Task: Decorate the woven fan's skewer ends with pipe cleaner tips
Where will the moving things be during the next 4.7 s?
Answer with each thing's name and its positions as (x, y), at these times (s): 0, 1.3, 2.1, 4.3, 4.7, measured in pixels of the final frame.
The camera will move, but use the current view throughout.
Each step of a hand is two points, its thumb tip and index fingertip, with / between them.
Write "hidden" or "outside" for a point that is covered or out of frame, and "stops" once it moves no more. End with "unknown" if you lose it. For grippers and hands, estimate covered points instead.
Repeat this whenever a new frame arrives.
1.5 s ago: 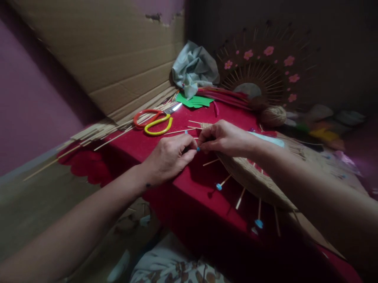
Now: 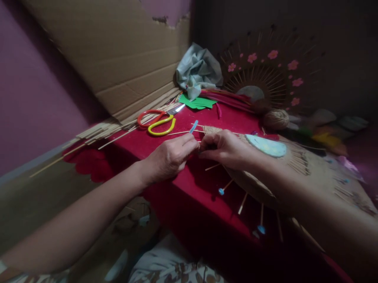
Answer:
scissors with red and yellow handles: (162, 120) (154, 111) (155, 189) (165, 114) (162, 122)
blue pipe cleaner: (194, 129) (182, 135) (182, 139) (180, 134) (187, 137)
left hand: (190, 152)/(197, 155) (149, 129)/(146, 113) (160, 207)/(173, 198) (167, 110)/(163, 110) (182, 136)/(181, 138)
right hand: (200, 155)/(199, 156) (201, 146)/(201, 147) (203, 148)/(202, 148) (202, 153)/(202, 155) (203, 155)/(200, 157)

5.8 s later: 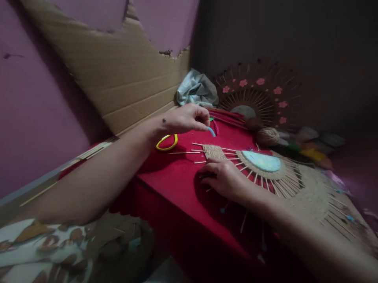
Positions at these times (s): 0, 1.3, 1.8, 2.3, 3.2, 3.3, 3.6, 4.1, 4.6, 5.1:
woven twine fan with skewers and light blue center: (264, 182) (255, 174) stops
blue pipe cleaner: (210, 130) (193, 142) (193, 145) stops
left hand: (209, 130)/(206, 130) (194, 144)/(189, 146) (192, 146)/(187, 147) (191, 146)/(189, 147) (191, 148)/(189, 151) (190, 148)/(189, 150) (193, 147)/(191, 150) stops
right hand: (203, 178)/(198, 177) (198, 147)/(197, 145) (198, 149)/(196, 148) (196, 148)/(199, 150) stops

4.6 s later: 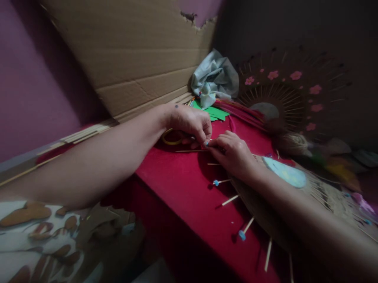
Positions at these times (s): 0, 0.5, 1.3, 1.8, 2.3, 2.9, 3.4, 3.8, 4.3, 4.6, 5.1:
woven twine fan with skewers and light blue center: (285, 193) (284, 194) (284, 194) (286, 193) (290, 195) (297, 199) (294, 199) (298, 198) (303, 206) (300, 204) (299, 204)
blue pipe cleaner: (206, 142) (207, 143) (207, 144) (209, 141) (195, 150) (214, 140) (213, 141) (217, 138) (216, 141) stops
left hand: (207, 148)/(202, 148) (208, 147)/(201, 148) (208, 148)/(200, 151) (208, 144)/(203, 147) (214, 139)/(202, 143) (210, 142)/(207, 147) (212, 141)/(207, 143) (211, 143)/(210, 151) (214, 139)/(211, 142) (214, 139)/(211, 143) (211, 139)/(212, 142)
right hand: (209, 147)/(207, 149) (210, 146)/(209, 150) (210, 147)/(209, 151) (212, 143)/(212, 149) (214, 140)/(215, 146) (217, 140)/(217, 145) (215, 143)/(214, 149) (220, 137)/(220, 143) (219, 144)/(220, 149) (218, 146)/(220, 154) (215, 147)/(220, 152)

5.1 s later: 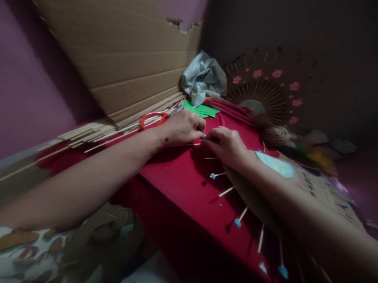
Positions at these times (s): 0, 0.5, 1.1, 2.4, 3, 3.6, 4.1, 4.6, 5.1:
scissors with red and yellow handles: (159, 119) (159, 119) (169, 123) hidden hidden (170, 141) (159, 122) (157, 111) (164, 112)
woven twine fan with skewers and light blue center: (275, 184) (276, 185) (278, 189) (282, 190) (282, 190) (279, 188) (279, 189) (275, 186) (276, 187)
blue pipe cleaner: (204, 136) (206, 134) (193, 134) (198, 127) (198, 128) (200, 126) (200, 126) (200, 126) (207, 126)
left hand: (200, 134)/(201, 137) (204, 130)/(202, 135) (174, 114)/(167, 113) unknown
right hand: (204, 141)/(208, 145) (204, 141)/(204, 143) (199, 146)/(201, 149) (207, 141)/(209, 145) (207, 140)/(212, 147) (207, 141)/(209, 145) (204, 142)/(202, 147) (202, 145)/(197, 145) (203, 145)/(199, 150)

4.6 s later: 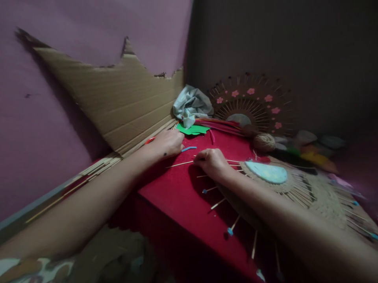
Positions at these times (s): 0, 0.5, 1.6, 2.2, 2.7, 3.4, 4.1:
blue pipe cleaner: (189, 149) (196, 146) (201, 135) stops
left hand: (182, 145)/(179, 143) (188, 146)/(187, 148) (196, 135)/(191, 136) (198, 135)/(195, 139) unknown

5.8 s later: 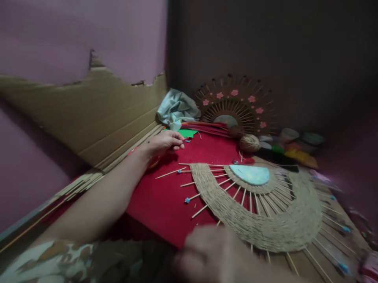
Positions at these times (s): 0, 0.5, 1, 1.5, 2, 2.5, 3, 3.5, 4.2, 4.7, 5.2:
woven twine fan with skewers and light blue center: (251, 197) (248, 193) (242, 188) (242, 188) (242, 189) (244, 185) (245, 186) (245, 185) (246, 186) stops
long red pipe cleaner: hidden (169, 154) (167, 158) (167, 158) (165, 160) (184, 141) (184, 146) (186, 142) (186, 141) (183, 144) (173, 142)
left hand: (186, 143)/(184, 141) (184, 140)/(181, 142) (184, 145)/(183, 143) (184, 148)/(184, 143) (183, 150)/(184, 147) (181, 148)/(180, 151) (184, 147)/(184, 149) (183, 151)/(182, 155) (184, 147)/(183, 149) (180, 141)/(183, 142) (148, 155)/(149, 151)

